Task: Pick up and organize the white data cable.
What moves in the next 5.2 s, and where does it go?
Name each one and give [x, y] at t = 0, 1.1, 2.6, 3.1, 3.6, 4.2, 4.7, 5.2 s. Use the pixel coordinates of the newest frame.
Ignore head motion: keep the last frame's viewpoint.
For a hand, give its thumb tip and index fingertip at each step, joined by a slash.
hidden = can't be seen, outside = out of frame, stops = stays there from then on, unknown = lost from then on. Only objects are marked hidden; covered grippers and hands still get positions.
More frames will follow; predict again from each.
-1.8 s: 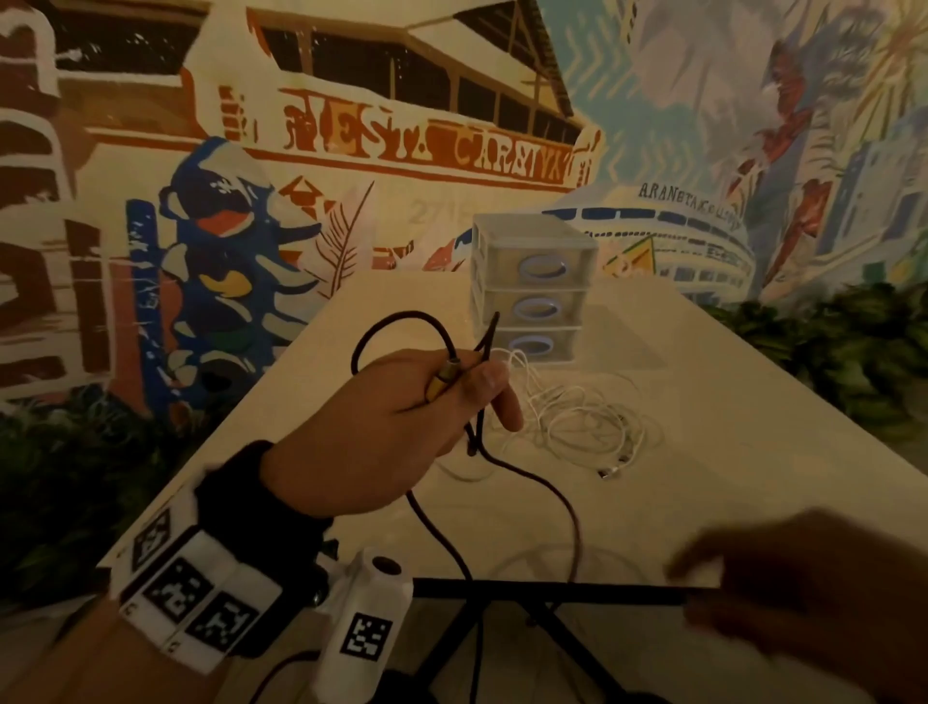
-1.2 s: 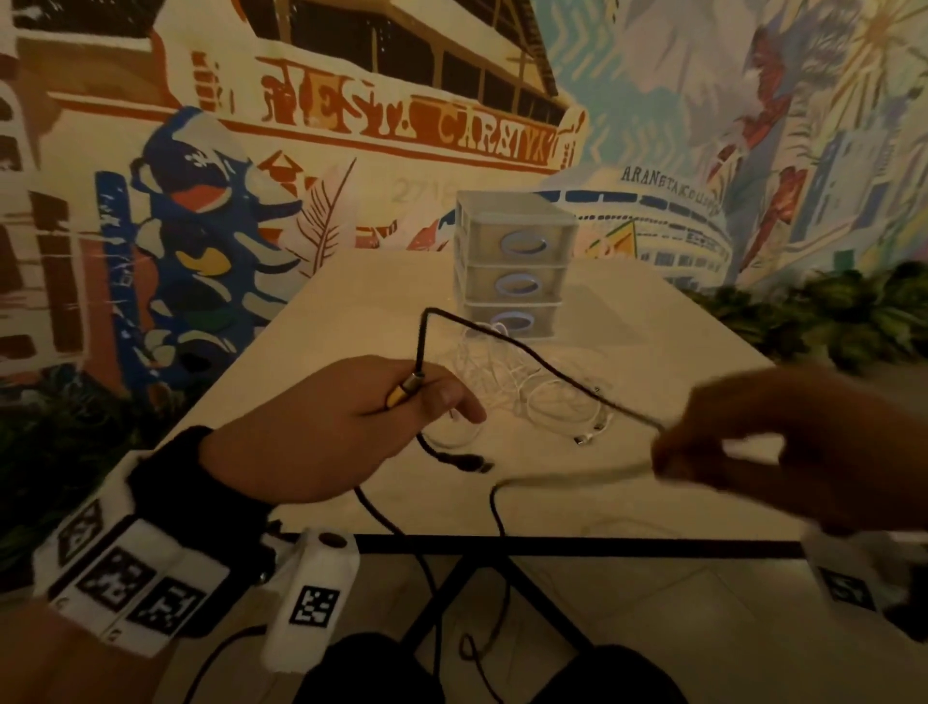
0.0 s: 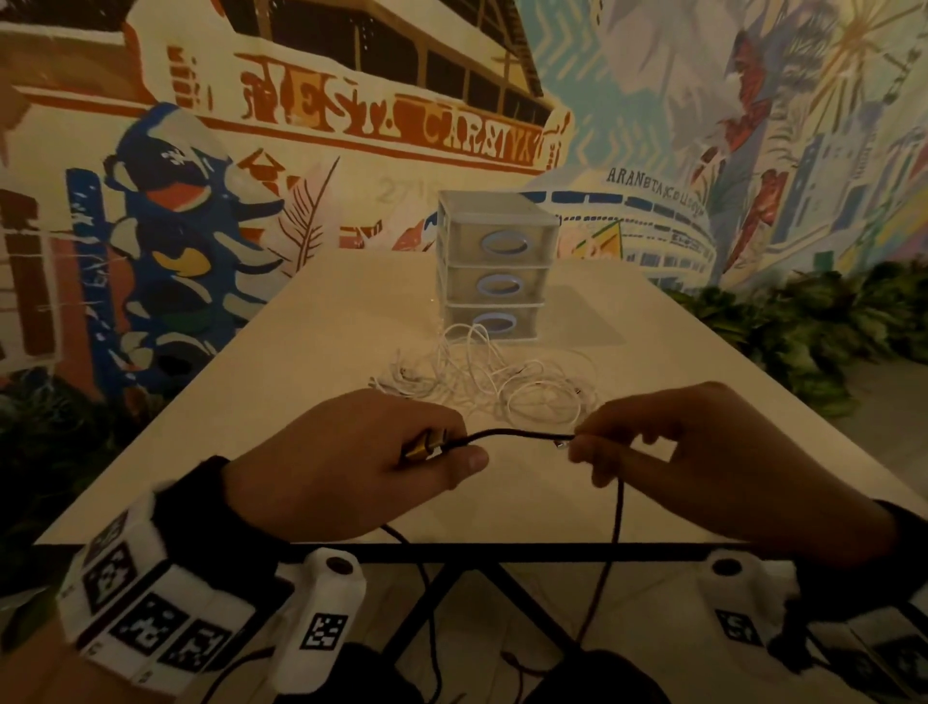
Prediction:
black cables: [508, 433] [477, 471] [430, 494] [424, 438] [401, 465] [321, 478] [309, 476] [362, 415]
white data cable: [476, 360] [476, 360] [476, 360] [476, 360] [476, 360] [476, 360] [476, 360] [420, 310]
tangled pile of white cables: [500, 386] [500, 386] [500, 386] [500, 386] [500, 386] [500, 386] [500, 386] [441, 370]
left hand: [486, 448]/[440, 469] [494, 382]/[457, 415] [468, 358]/[487, 377] [466, 370]/[473, 415] [311, 235]/[337, 285] [298, 287]/[304, 368] [312, 304]/[318, 380] [387, 245]/[393, 302]
right hand: [572, 450]/[558, 456] [455, 507]/[430, 481] [468, 369]/[489, 263] [420, 452]/[412, 491] [491, 570]/[504, 615] [457, 437]/[450, 448] [425, 411]/[449, 413] [498, 350]/[496, 347]

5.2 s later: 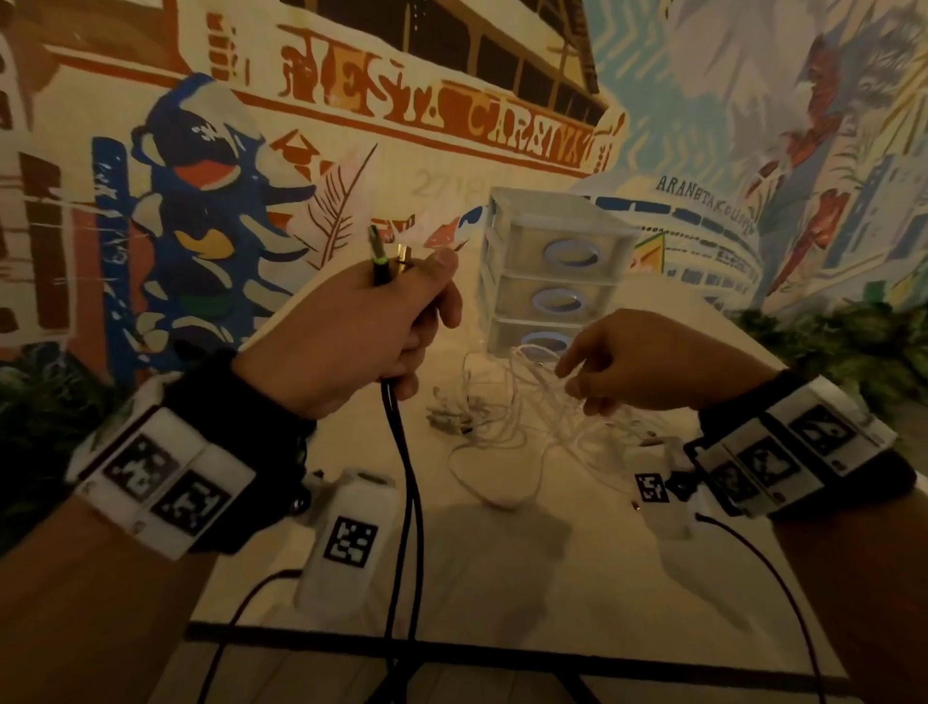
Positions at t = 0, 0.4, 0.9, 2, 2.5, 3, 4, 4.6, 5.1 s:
black cables: [406, 472] [446, 429] [450, 461] [450, 437] [448, 446] [450, 435] [441, 425] [444, 434] [444, 437]
white data cable: [539, 370] [567, 339] [543, 350] [532, 370] [539, 360] [530, 352] [543, 334] [544, 308] [542, 318]
tangled pile of white cables: [522, 428] [576, 371] [588, 354] [560, 398] [580, 387] [570, 386] [575, 389] [574, 382] [569, 391]
left hand: [455, 251]/[455, 325] [509, 310]/[516, 345] [522, 331]/[519, 364] [504, 285]/[523, 305] [510, 314]/[527, 291] [510, 293]/[509, 340] [479, 266]/[486, 310] [489, 283]/[500, 325] [487, 283]/[497, 323]
right hand: [564, 385]/[559, 379] [578, 326]/[573, 330] [519, 318]/[505, 293] [496, 372]/[507, 370] [511, 339]/[510, 339] [522, 321]/[505, 345] [550, 320]/[549, 332] [559, 287]/[534, 306] [559, 307]/[541, 306]

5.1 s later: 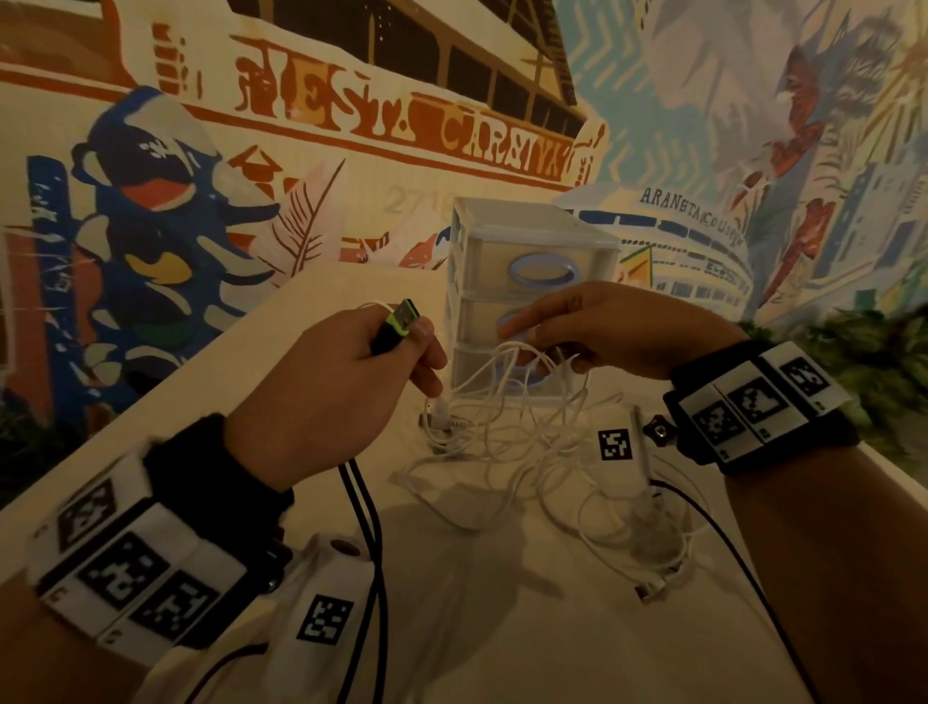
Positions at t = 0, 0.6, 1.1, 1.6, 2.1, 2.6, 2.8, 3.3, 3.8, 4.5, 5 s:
black cables: [367, 520] [373, 506] [373, 503] [354, 521] [370, 525] [364, 551] [369, 546] [374, 522] [383, 512] [366, 539] [365, 541]
white data cable: [500, 351] [489, 362] [497, 366] [521, 306] [463, 300] [500, 255] [501, 236] [507, 264] [515, 234] [486, 227] [477, 215]
tangled pile of white cables: [529, 457] [525, 459] [527, 461] [535, 453] [524, 454] [549, 471] [546, 479] [542, 479] [525, 479] stops
left hand: [425, 310]/[441, 361] [391, 267]/[410, 313] [393, 266]/[412, 317] [423, 319]/[407, 427] [450, 309]/[475, 307] [456, 380]/[455, 427] [458, 350]/[471, 399] [428, 284]/[414, 359] [426, 249]/[437, 312] [485, 373]/[407, 393] [447, 338]/[412, 374]
right hand: [527, 335]/[506, 334] [539, 370]/[507, 348] [529, 372]/[532, 382] [539, 295]/[538, 321] [487, 294]/[461, 302] [565, 192]/[543, 221] [545, 246]/[522, 274] [537, 297]/[527, 314] [516, 292]/[505, 311] [471, 296]/[462, 316] [487, 328]/[466, 269]

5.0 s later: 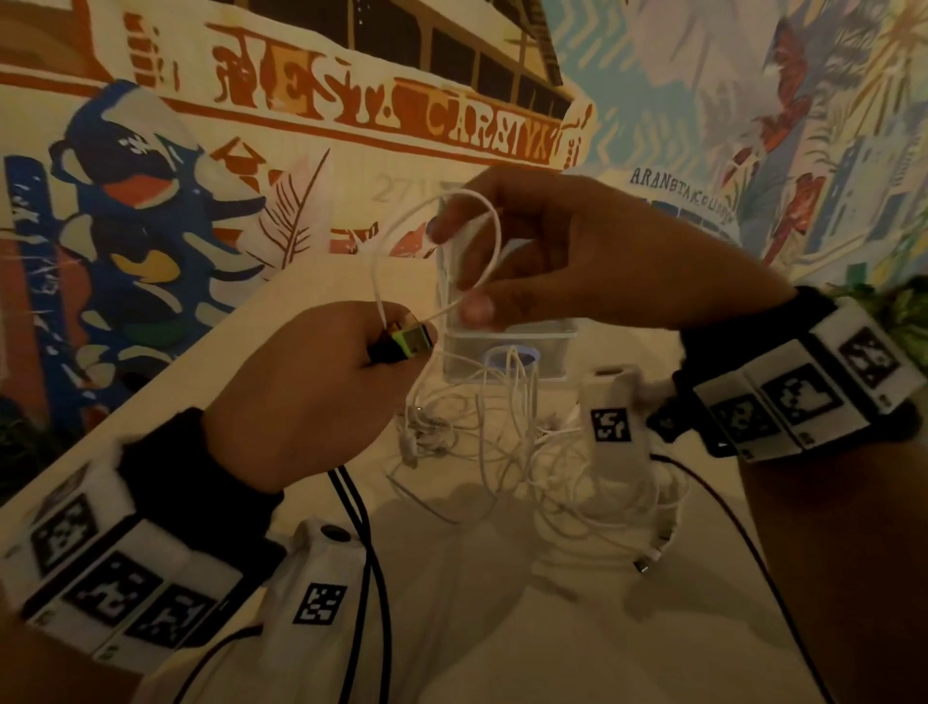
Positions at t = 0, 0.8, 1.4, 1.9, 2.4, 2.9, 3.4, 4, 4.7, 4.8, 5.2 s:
black cables: [360, 523] [359, 517] [350, 516] [342, 516] [370, 517] [367, 537] [366, 538] [367, 547] stops
white data cable: [457, 196] [457, 272] [512, 269] [543, 244] [441, 287] [517, 222] [419, 261] [503, 284] [495, 282] [497, 293] [510, 245]
tangled pile of white cables: [515, 457] [515, 455] [523, 437] [521, 435] [509, 437] [514, 449] [517, 465] stops
left hand: [433, 321]/[401, 359] [422, 316]/[376, 373] [395, 348]/[400, 325] [382, 346]/[403, 346] [439, 308]/[453, 288] [450, 361]/[433, 391] [437, 347]/[434, 399] [446, 375]/[425, 417] [452, 366]/[437, 404] [449, 363]/[426, 404] [469, 372]/[432, 419]
right hand: [470, 308]/[448, 251] [495, 382]/[510, 405] [555, 189]/[542, 239] [623, 146]/[600, 183] [466, 265]/[452, 288] [660, 79]/[621, 118] [453, 290]/[439, 254] [540, 141]/[558, 228] [444, 344]/[455, 377] [448, 352]/[450, 366] [444, 319]/[442, 339]

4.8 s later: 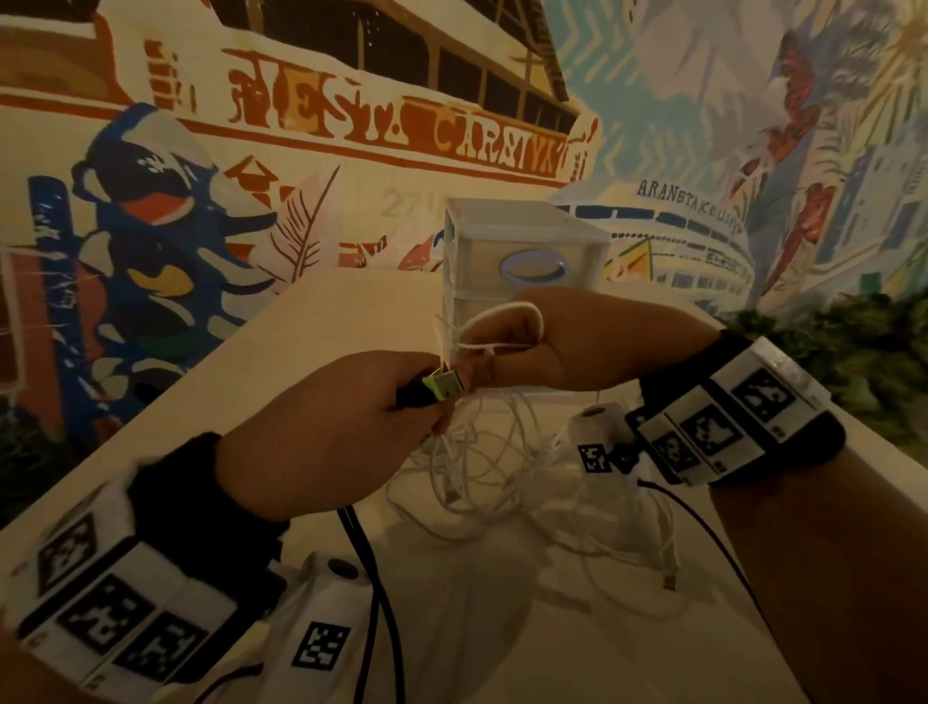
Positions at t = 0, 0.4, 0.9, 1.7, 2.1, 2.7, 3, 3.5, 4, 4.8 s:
black cables: [368, 563] [369, 567] [369, 571] [362, 545] [425, 670] outside outside outside outside [467, 695]
white data cable: [500, 309] [513, 262] [485, 288] [540, 192] [639, 250] [567, 252] [509, 205] [465, 218] [547, 301] [538, 286]
left hand: [453, 379]/[430, 420] [473, 388]/[436, 435] [454, 394]/[461, 420] [416, 285]/[439, 346] [536, 367]/[578, 376] [545, 384]/[584, 434] [475, 340]/[526, 383] [406, 311]/[459, 350] [477, 407]/[502, 420] [536, 382]/[559, 431]
right hand: [452, 368]/[454, 382] [448, 335]/[445, 356] [484, 244]/[490, 274] [614, 190]/[552, 232] [648, 179]/[635, 277] [596, 335]/[678, 196] [581, 520]/[611, 502] [732, 239]/[765, 315] [663, 307]/[620, 343] [538, 511]/[521, 451]

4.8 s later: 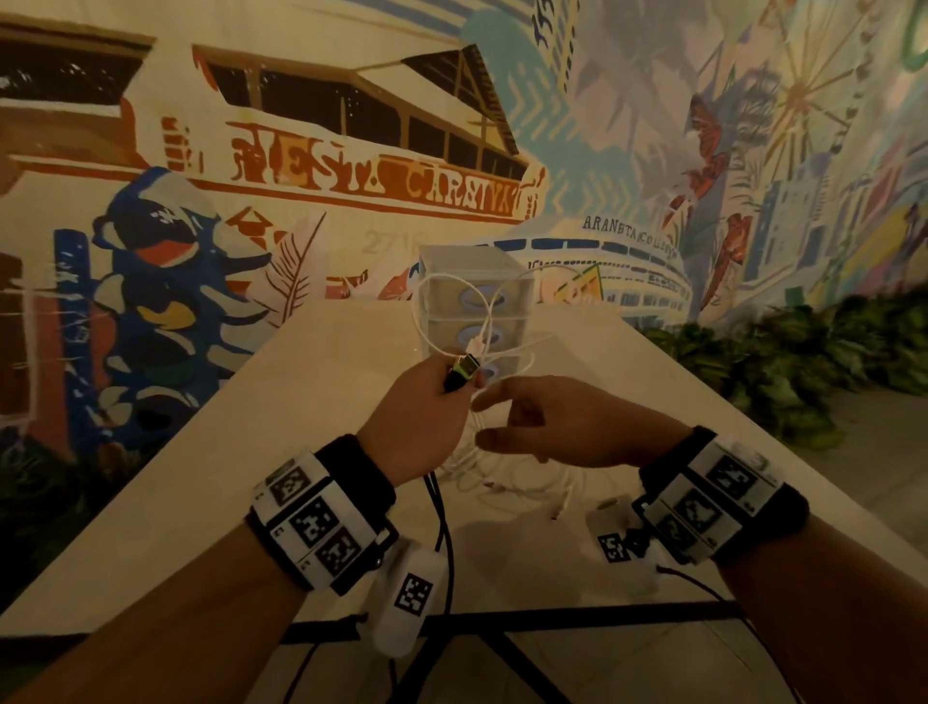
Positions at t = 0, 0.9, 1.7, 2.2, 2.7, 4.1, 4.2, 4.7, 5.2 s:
black cables: [442, 523] [353, 526] [341, 576] [384, 579] [429, 581] [403, 484] [410, 484] [395, 470] [388, 471]
white data cable: [471, 312] [410, 319] [453, 614] [484, 536] [437, 498] [387, 521] [397, 526] [385, 499] [381, 486]
tangled pile of white cables: [500, 472] [500, 472] [500, 472] [500, 472] [500, 472] [500, 472] [500, 472] [500, 472] [418, 420]
left hand: [474, 362]/[486, 387] [382, 341]/[398, 367] [425, 398]/[358, 423] [444, 365]/[464, 416] [459, 368]/[445, 425] [426, 317]/[448, 344] [434, 321]/[460, 338] [393, 330]/[418, 351] [377, 344]/[396, 371]
right hand: [478, 432]/[471, 408] [563, 639]/[541, 663] [482, 444]/[482, 403] [438, 456]/[476, 516] [396, 490]/[371, 505] [581, 490]/[570, 488] [562, 480]/[564, 490] [501, 386]/[509, 393] [413, 418]/[441, 419]

